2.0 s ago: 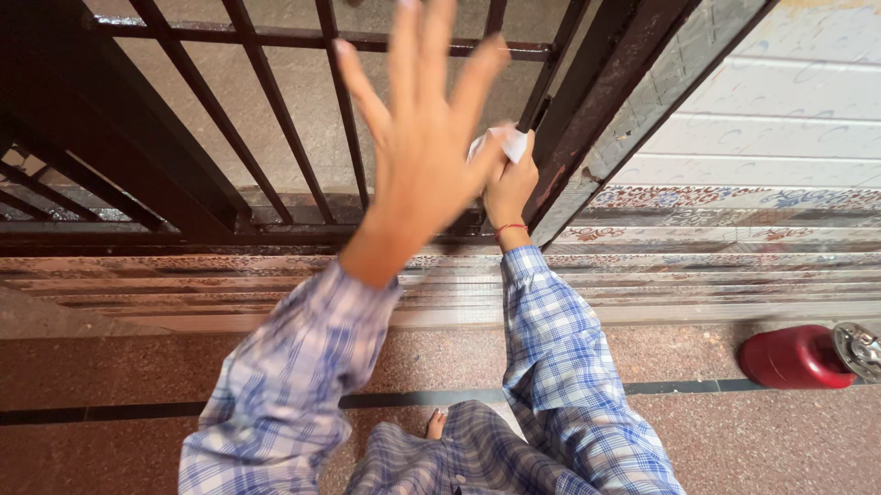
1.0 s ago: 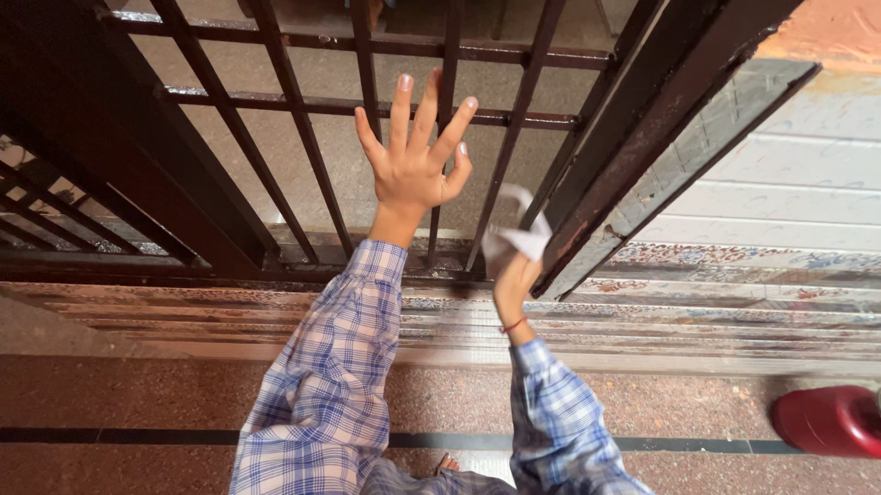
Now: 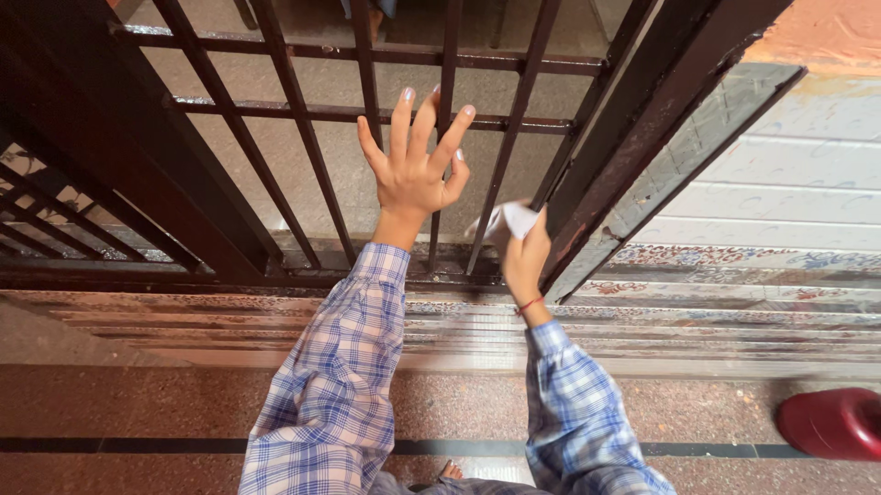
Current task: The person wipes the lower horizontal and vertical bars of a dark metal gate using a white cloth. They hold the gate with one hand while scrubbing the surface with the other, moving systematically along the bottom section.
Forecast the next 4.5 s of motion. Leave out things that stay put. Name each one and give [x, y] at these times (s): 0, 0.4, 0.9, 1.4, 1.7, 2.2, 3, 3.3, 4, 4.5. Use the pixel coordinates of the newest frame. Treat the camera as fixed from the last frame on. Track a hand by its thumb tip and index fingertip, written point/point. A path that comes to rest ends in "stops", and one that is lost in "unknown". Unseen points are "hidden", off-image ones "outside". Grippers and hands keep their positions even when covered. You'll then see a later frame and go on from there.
white cloth: [508, 221] [500, 261] [569, 95] [532, 175] [501, 244] [531, 266] [500, 159] [486, 199] [466, 259] [483, 204]
right hand: [520, 220]/[522, 205] [511, 258]/[508, 240] [585, 93]/[600, 46] [544, 174]/[551, 155] [513, 249]/[524, 224] [517, 275]/[527, 253] [521, 150]/[500, 136] [503, 182]/[486, 175] [480, 252]/[472, 247] [506, 197]/[495, 192]

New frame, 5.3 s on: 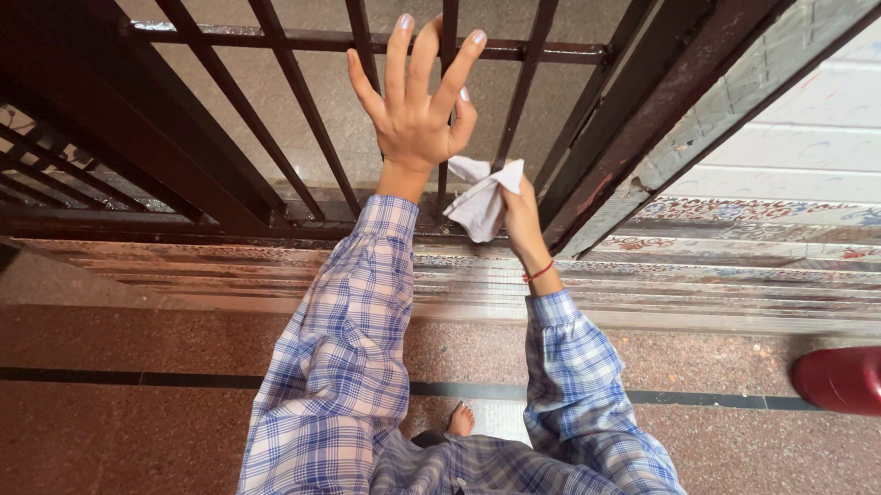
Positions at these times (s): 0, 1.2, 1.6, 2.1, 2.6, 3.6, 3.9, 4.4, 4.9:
white cloth: [482, 197] [487, 194] [501, 99] [479, 189] [481, 227] [494, 151] [486, 185] [487, 215] [492, 144]
right hand: [505, 181]/[495, 173] [505, 186]/[498, 178] [506, 101]/[519, 81] [477, 196]/[494, 172] [482, 245]/[487, 215] [510, 137]/[508, 114] [503, 184]/[503, 161] [492, 239]/[491, 212] [499, 154]/[523, 113]

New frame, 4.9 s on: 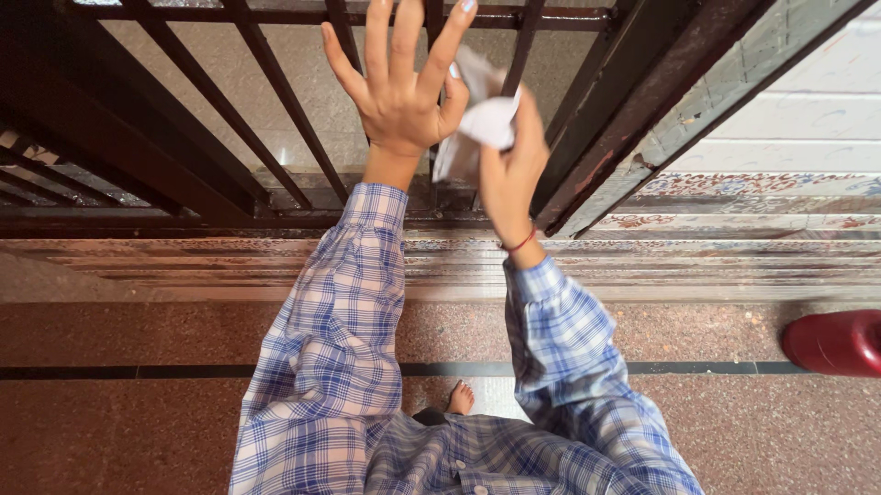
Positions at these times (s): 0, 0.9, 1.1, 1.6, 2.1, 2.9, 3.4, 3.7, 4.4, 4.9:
white cloth: [482, 121] [479, 161] [467, 195] [472, 196] [514, 74] [484, 180] [479, 224] [444, 202] [453, 37] [438, 47]
left hand: [443, 63]/[464, 7] [449, 52]/outside [446, 57]/[466, 4] [447, 59]/[469, 4] [454, 57]/outside [447, 63]/[473, 8] [442, 60]/[470, 2] [451, 59]/[467, 6] [441, 80]/outside [409, 41]/outside
right hand: [490, 132]/[514, 87] [480, 172]/[496, 145] [478, 202]/[487, 175] [491, 204]/[491, 180] [547, 44]/[528, 52] [496, 187]/[494, 177] [483, 233]/[479, 218] [437, 214]/[440, 184] [454, 39]/[443, 23] [458, 48]/[461, 7]

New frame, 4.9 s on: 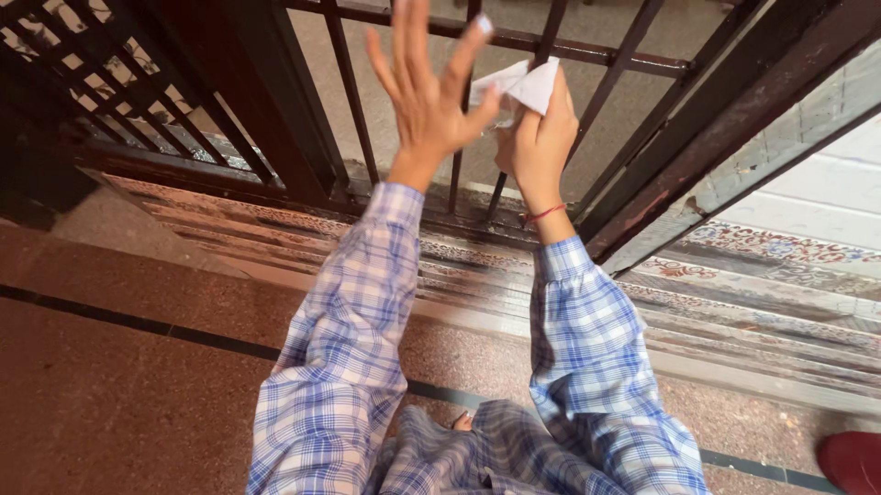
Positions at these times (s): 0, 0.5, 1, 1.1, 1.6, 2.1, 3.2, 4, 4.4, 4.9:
white cloth: [519, 89] [497, 159] [486, 211] [488, 212] [521, 102] [493, 174] [489, 204] [500, 166] [490, 201] [509, 142]
left hand: [497, 79]/[483, 31] [485, 76]/[460, 15] [486, 75]/[453, 18] [485, 75]/[452, 17] [479, 77]/[445, 20] [478, 80]/[447, 19] [483, 80]/[449, 20] [484, 87]/[452, 27] [484, 82]/[453, 22] [487, 84]/[457, 22]
right hand: [536, 93]/[546, 60] [510, 169]/[514, 143] [494, 225]/[498, 202] [499, 220]/[500, 198] [536, 94]/[529, 85] [506, 174]/[497, 169] [497, 205]/[498, 189] [512, 165]/[511, 153] [491, 216]/[503, 192] [503, 161]/[527, 130]

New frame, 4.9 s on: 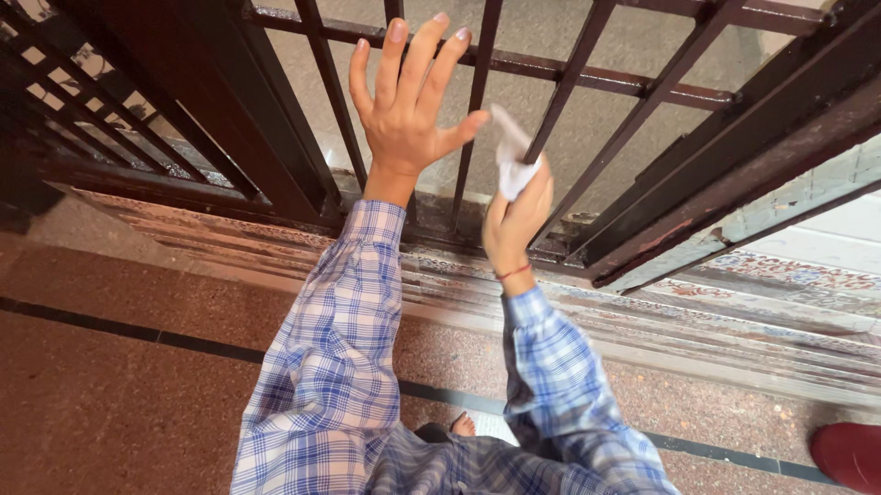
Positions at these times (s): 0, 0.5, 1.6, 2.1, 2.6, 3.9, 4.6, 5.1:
white cloth: [513, 162] [510, 148] [529, 128] [491, 196] [468, 251] [501, 163] [445, 224] [470, 166]
left hand: [494, 108]/[460, 36] [480, 99]/[461, 36] [467, 97]/[461, 47] [467, 105]/[465, 53] [463, 121]/[466, 61] [449, 149]/[469, 72] [461, 131]/[469, 66] [438, 124]/[462, 71]
right hand: [507, 182]/[535, 151] [518, 150]/[530, 133] [526, 136]/[547, 112] [502, 197]/[515, 181] [456, 265]/[474, 246] [492, 163]/[490, 149] [438, 237]/[458, 216] [452, 172]/[471, 150]

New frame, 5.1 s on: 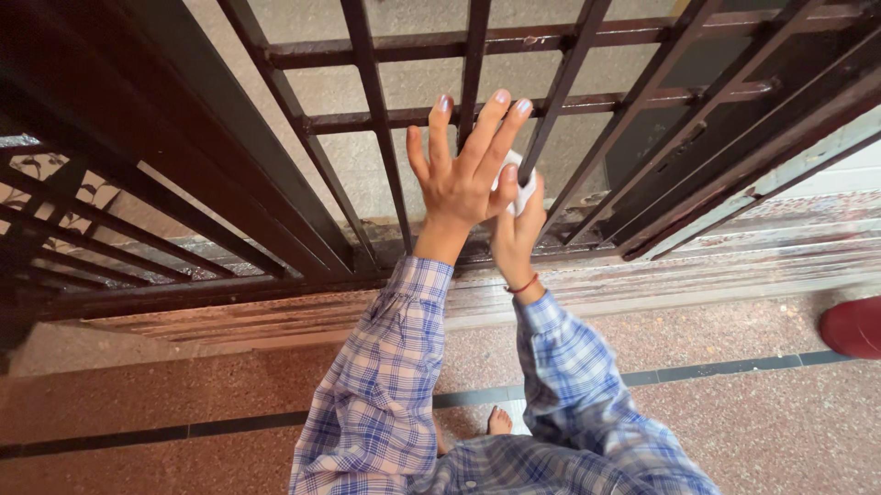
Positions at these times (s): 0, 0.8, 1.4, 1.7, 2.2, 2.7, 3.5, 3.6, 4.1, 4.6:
white cloth: [519, 183] [507, 214] [488, 241] [507, 218] [550, 148] [502, 232] [526, 182] [537, 165] [550, 148] [510, 220]
left hand: [512, 157]/[521, 103] [515, 149]/[526, 95] [513, 148]/[528, 95] [518, 152]/[531, 96] [526, 161]/[533, 100] [524, 160]/[533, 101] [527, 166]/[532, 102] [528, 167]/[534, 101] [531, 163]/[534, 99] [528, 160]/[536, 101]
right hand: [504, 193]/[515, 168] [516, 205]/[504, 199] [484, 253]/[499, 230] [502, 217]/[519, 190] [551, 152]/[539, 144] [509, 231]/[498, 226] [508, 192]/[523, 164] [524, 173]/[532, 143] [552, 150]/[540, 130] [519, 205]/[510, 202]

